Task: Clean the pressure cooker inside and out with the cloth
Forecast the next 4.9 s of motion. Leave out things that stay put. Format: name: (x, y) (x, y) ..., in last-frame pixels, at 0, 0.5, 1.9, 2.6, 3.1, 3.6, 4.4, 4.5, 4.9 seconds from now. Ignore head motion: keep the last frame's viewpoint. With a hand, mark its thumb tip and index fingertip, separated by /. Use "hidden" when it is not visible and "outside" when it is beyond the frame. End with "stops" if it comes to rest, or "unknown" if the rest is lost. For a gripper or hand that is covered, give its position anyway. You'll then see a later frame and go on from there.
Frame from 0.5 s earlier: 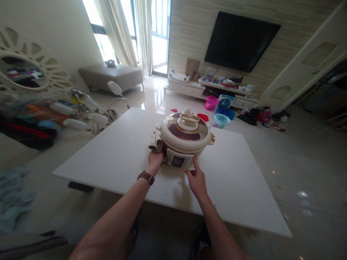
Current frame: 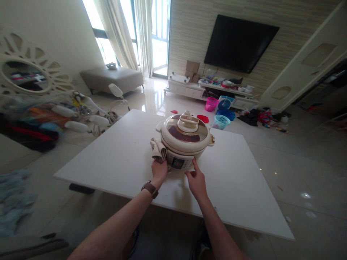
beige and brown patterned cloth: (159, 152) (167, 163) (162, 132) (145, 135) (176, 158) (228, 157) (204, 138) (194, 140) (209, 140)
left hand: (165, 160)/(164, 157) (175, 173)/(175, 168) (167, 143)/(164, 130) (150, 139)/(147, 134) unknown
right hand: (187, 171)/(193, 159) (187, 171)/(193, 159) (187, 172)/(193, 159) (191, 168)/(191, 162) (188, 179)/(180, 165) (230, 163)/(228, 157) (198, 149)/(197, 134) (192, 155)/(186, 139) (202, 149)/(208, 141)

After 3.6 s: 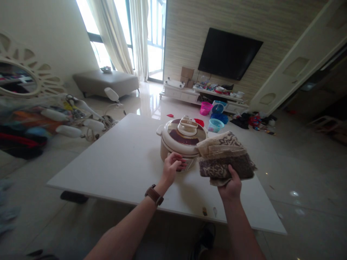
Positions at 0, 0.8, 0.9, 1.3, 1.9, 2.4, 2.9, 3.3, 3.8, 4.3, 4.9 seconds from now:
beige and brown patterned cloth: (226, 158) (203, 141) (194, 143) (208, 143) (219, 159) (215, 153) (215, 158) (196, 143) (197, 149) (204, 157) (188, 164)
left hand: (182, 162)/(181, 158) (162, 156)/(162, 152) (161, 155)/(161, 152) (161, 155)/(162, 152) (151, 139)/(156, 136) (149, 138)/(155, 133) (147, 141)/(153, 138) (150, 143)/(155, 138) (151, 143)/(156, 138) stops
right hand: (228, 164)/(226, 158) (198, 151)/(197, 137) (192, 157)/(186, 142) (201, 151)/(207, 143) (221, 158)/(224, 158) (213, 154)/(213, 151) (217, 156)/(216, 153) (194, 159)/(191, 146) (192, 165)/(191, 153) (194, 171)/(198, 161) (185, 182)/(182, 165)

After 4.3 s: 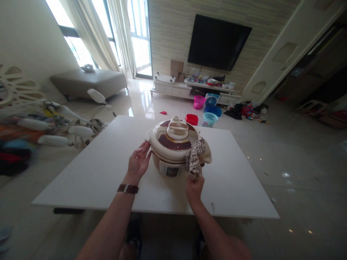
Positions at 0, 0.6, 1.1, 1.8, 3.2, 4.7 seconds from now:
beige and brown patterned cloth: (198, 157) (182, 165) (194, 170) (190, 172) (182, 178) (189, 174)
left hand: (143, 149)/(146, 142) (144, 149)/(146, 143) (145, 148)/(146, 143) (147, 149)/(147, 143) (157, 155)/(149, 143) unknown
right hand: (189, 172)/(192, 161) (180, 184)/(176, 168) (193, 168)/(193, 165) (189, 171)/(190, 168) (188, 174)/(188, 175) (191, 171)/(192, 167)

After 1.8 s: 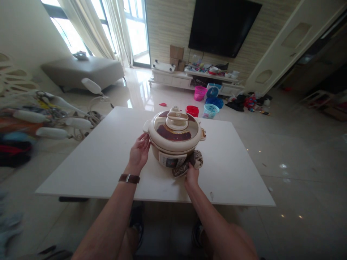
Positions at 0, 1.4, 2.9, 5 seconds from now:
beige and brown patterned cloth: (189, 163) (181, 169) (188, 165) (190, 162)
left hand: (145, 140)/(145, 134) (155, 146)/(147, 134) unknown

